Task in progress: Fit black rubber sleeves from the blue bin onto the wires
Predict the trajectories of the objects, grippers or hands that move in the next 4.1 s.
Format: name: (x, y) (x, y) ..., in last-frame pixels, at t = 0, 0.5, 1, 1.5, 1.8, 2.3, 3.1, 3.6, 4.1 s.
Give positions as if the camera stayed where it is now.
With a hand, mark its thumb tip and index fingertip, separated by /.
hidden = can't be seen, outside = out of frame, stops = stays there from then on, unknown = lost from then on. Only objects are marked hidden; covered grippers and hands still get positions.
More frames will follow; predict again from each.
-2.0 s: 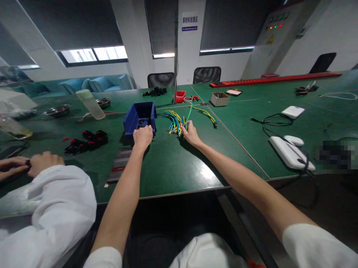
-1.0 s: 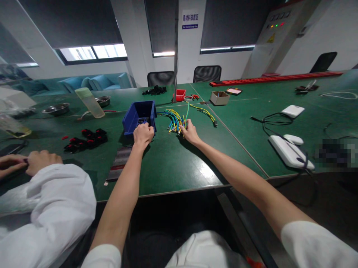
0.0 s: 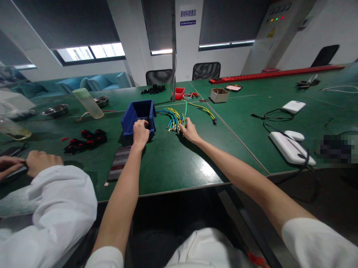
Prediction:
black rubber sleeve: (147, 123) (145, 119) (168, 127) (171, 132) stops
left hand: (144, 129)/(149, 124) (140, 124)/(146, 120) (163, 133)/(171, 129) (173, 137)/(173, 131) (173, 136)/(174, 134) (172, 135)/(173, 133) (173, 135)/(174, 133) (173, 135)/(174, 136) (171, 132)/(171, 132)

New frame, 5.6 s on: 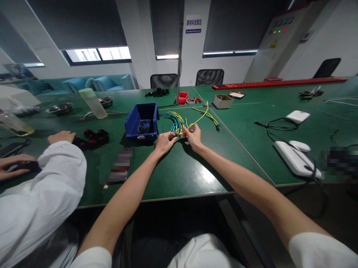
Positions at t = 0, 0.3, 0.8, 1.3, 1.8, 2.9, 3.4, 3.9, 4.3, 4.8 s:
yellow-green wire: (201, 117) (200, 116) (198, 113) (195, 113) (196, 112) (195, 114) (200, 116) stops
right hand: (184, 127)/(189, 127) (183, 128)/(188, 127) (180, 131)/(185, 129) (178, 132)/(182, 129) (179, 131)/(183, 129) (178, 132)/(183, 130) stops

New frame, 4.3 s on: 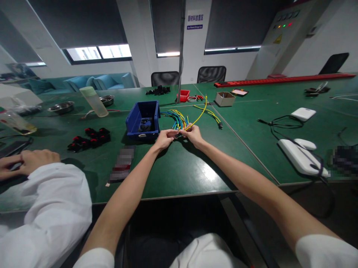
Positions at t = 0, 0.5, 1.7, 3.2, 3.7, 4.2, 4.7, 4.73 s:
yellow-green wire: (201, 115) (202, 115) (201, 116) (199, 114) (198, 114) (193, 114) (187, 107) (187, 107)
left hand: (176, 141)/(179, 133) (176, 140)/(178, 133) (176, 137)/(177, 134) (177, 137)/(176, 134) (178, 138)/(176, 136) (176, 140)/(171, 140) (177, 137)/(172, 137) (178, 136)/(173, 137)
right hand: (179, 131)/(185, 131) (179, 131)/(184, 131) (178, 132)/(184, 132) (176, 133)/(182, 132) (177, 134)/(182, 133) (176, 136)/(179, 130) stops

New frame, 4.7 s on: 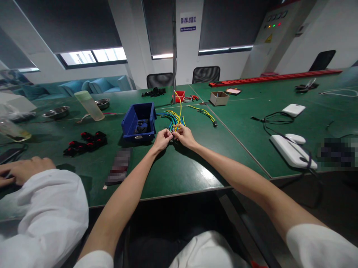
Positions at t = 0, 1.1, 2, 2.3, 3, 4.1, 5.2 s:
yellow-green wire: (181, 107) (175, 102) (176, 100) (185, 103) (191, 105) (205, 103) (202, 110)
black rubber sleeve: (172, 134) (173, 133) (182, 127) (187, 127) (191, 127) (214, 122) (212, 121)
left hand: (173, 136)/(169, 137) (174, 135)/(173, 137) (171, 132)/(170, 133) (172, 134)/(172, 134) (189, 132)/(186, 121) (184, 130)/(183, 128) (182, 129)/(180, 125)
right hand: (173, 133)/(173, 128) (173, 133)/(171, 124) (180, 127)/(179, 117) (187, 125)/(187, 116) (191, 126)/(192, 117) (214, 119)/(212, 112) (213, 123)/(213, 118)

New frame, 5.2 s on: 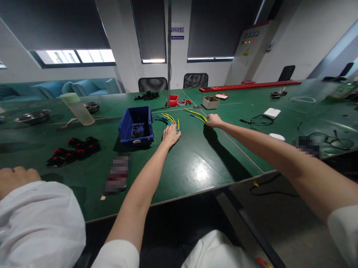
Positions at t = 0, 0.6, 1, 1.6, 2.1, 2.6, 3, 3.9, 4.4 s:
left hand: (180, 132)/(178, 128) (179, 134)/(177, 129) (179, 136)/(179, 131) (177, 137)/(179, 133) (177, 136)/(178, 135) (177, 137)/(178, 134) (177, 136)/(178, 134) (177, 131)/(175, 134) (177, 121)/(174, 123)
right hand: (208, 125)/(207, 121) (189, 124)/(187, 129) (187, 125)/(186, 130) (186, 123)/(186, 129) (178, 127)/(180, 129) (177, 125)/(178, 128) (181, 121)/(180, 123) stops

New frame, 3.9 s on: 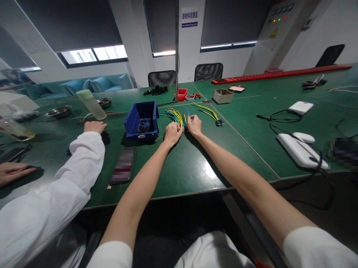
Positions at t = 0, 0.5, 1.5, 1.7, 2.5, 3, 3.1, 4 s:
left hand: (182, 127)/(179, 130) (180, 116)/(178, 119) (149, 121)/(146, 124) (148, 123)/(146, 125) (149, 124)/(147, 121) stops
right hand: (189, 117)/(189, 118) (189, 119)/(189, 118) (189, 119)/(189, 119) (189, 119)/(188, 119) (185, 126)/(188, 124) (188, 123)/(188, 121) stops

